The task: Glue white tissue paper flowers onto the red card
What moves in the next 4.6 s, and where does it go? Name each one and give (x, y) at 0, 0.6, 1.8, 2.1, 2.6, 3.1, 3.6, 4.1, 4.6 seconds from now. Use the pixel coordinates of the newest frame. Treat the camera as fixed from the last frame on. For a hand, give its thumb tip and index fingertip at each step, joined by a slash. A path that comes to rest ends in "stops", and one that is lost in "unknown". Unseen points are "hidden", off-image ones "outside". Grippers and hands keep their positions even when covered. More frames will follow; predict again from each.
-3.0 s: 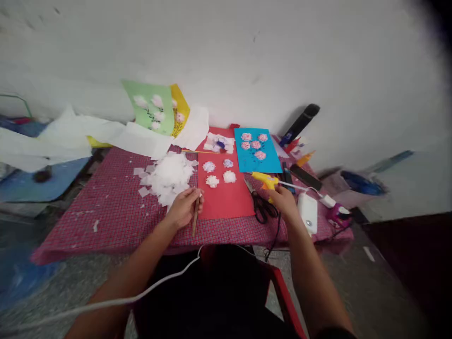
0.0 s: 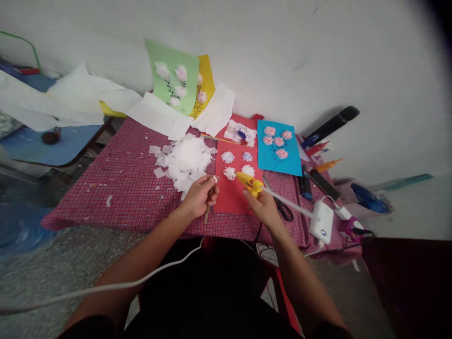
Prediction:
yellow hot glue gun: (253, 184) (256, 176) (258, 160) (258, 161) (256, 164) (254, 166) stops
right hand: (244, 191)/(245, 195) (248, 182)/(250, 192) (254, 166)/(257, 177) (254, 165)/(258, 177) (253, 170)/(256, 182) (250, 171)/(255, 182) (249, 173)/(258, 184) stops

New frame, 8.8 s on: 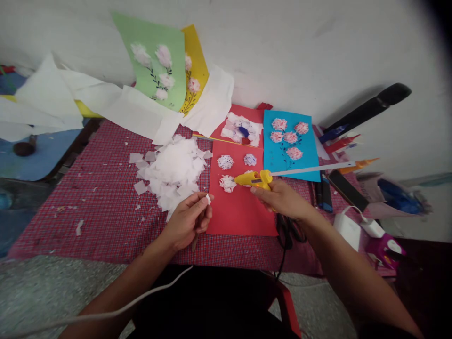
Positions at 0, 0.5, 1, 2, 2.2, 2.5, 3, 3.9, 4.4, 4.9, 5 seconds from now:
yellow hot glue gun: (258, 180) (258, 180) (260, 181) (261, 181) (258, 182) (258, 182) (255, 181) (276, 186) (296, 192) stops
thin wooden stick: (198, 225) (198, 225) (198, 226) (197, 226) (197, 226) (197, 226) (197, 226) (198, 227) (205, 229) (215, 230) (223, 230)
small white tissue piece: (208, 199) (208, 199) (208, 199) (208, 199) (208, 199) (208, 199) (208, 199) (207, 199) (216, 200) (227, 204) (230, 204)
left hand: (212, 199)/(212, 200) (212, 199)/(212, 200) (211, 199)/(211, 200) (211, 199)/(211, 200) (211, 199)/(211, 200) (211, 199)/(211, 200) (211, 199)/(212, 200) (211, 200)/(211, 201) (222, 204)/(217, 202) (234, 207)/(229, 204) (236, 208)/(232, 203)
right hand: (251, 189)/(263, 201) (250, 189)/(263, 202) (252, 191)/(265, 203) (253, 193)/(266, 205) (251, 193)/(263, 204) (250, 192)/(262, 204) (248, 192)/(257, 201) (268, 196)/(274, 205) (295, 195)/(291, 200) (296, 207)/(297, 205) (274, 222)/(268, 218)

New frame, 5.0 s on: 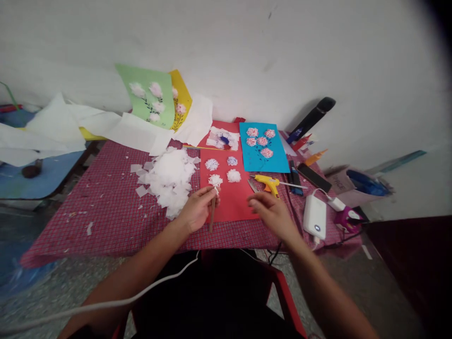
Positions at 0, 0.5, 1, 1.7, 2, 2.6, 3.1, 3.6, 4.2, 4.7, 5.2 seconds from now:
thin wooden stick: (213, 211) (225, 215) (233, 179) (225, 166) (224, 168) (224, 174) (224, 176) (242, 184) (237, 209) (237, 208) (239, 206)
small white tissue piece: (216, 190) (211, 199) (217, 185) (217, 180) (217, 180) (215, 181) (216, 181) hidden hidden hidden hidden
left hand: (220, 191)/(218, 191) (214, 198)/(213, 197) (220, 186)/(222, 186) (213, 180)/(219, 180) (212, 180)/(218, 180) (211, 181)/(216, 181) (213, 180)/(215, 181) (202, 174)/(206, 174) (184, 184)/(186, 184) (181, 188)/(187, 184) (185, 180)/(185, 181)
right hand: (251, 200)/(249, 200) (227, 217)/(225, 210) (234, 178)/(232, 180) (221, 168)/(221, 172) (220, 171)/(219, 175) (218, 176)/(215, 179) (218, 175)/(216, 179) (240, 187)/(239, 185) (234, 211)/(232, 210) (235, 211)/(233, 209) (238, 208)/(235, 206)

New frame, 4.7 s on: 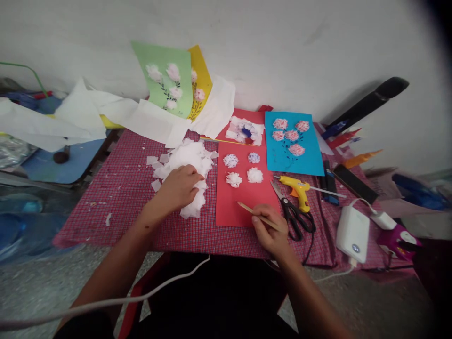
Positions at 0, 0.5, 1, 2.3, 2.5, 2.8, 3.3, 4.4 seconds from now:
thin wooden stick: (258, 216) (261, 213) (245, 204) (281, 176) (276, 157) (259, 164) (256, 166) (256, 171)
small white tissue piece: hidden (203, 178) (216, 186) (251, 183) (252, 172) (243, 176) (240, 179) hidden
left hand: (196, 186)/(203, 181) (201, 179)/(201, 180) (215, 186)/(211, 185) (246, 185)/(246, 190) (249, 174)/(247, 178) (243, 174)/(238, 179) (240, 175)/(237, 179) (230, 176)/(234, 179)
right hand: (256, 218)/(253, 217) (260, 215)/(256, 213) (245, 209)/(238, 202) (273, 172)/(268, 176) (268, 155)/(266, 162) (256, 157)/(256, 168) (251, 162)/(251, 171) (252, 168)/(250, 172)

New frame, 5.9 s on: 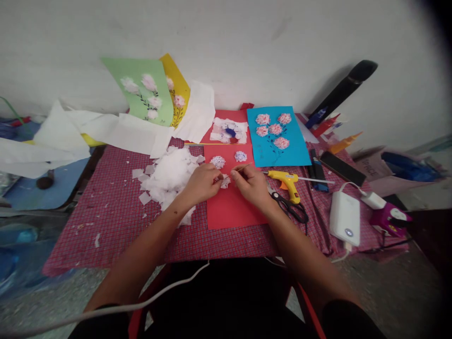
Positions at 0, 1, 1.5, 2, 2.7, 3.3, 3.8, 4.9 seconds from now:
thin wooden stick: (239, 175) (237, 173) (236, 172) (237, 172) (249, 170) (252, 169) (252, 169) (247, 199)
left hand: (221, 180)/(221, 182) (219, 180)/(220, 182) (223, 179)/(223, 180) (225, 178)/(224, 181) (215, 178)/(223, 175) (219, 190)/(231, 180) (221, 189)/(231, 176) (204, 186)/(215, 180)
right hand: (233, 173)/(232, 175) (230, 173)/(230, 177) (230, 173)/(230, 175) (233, 173)/(232, 175) (247, 168)/(246, 170) (255, 165)/(254, 172) (256, 166)/(255, 170) (243, 198)/(238, 191)

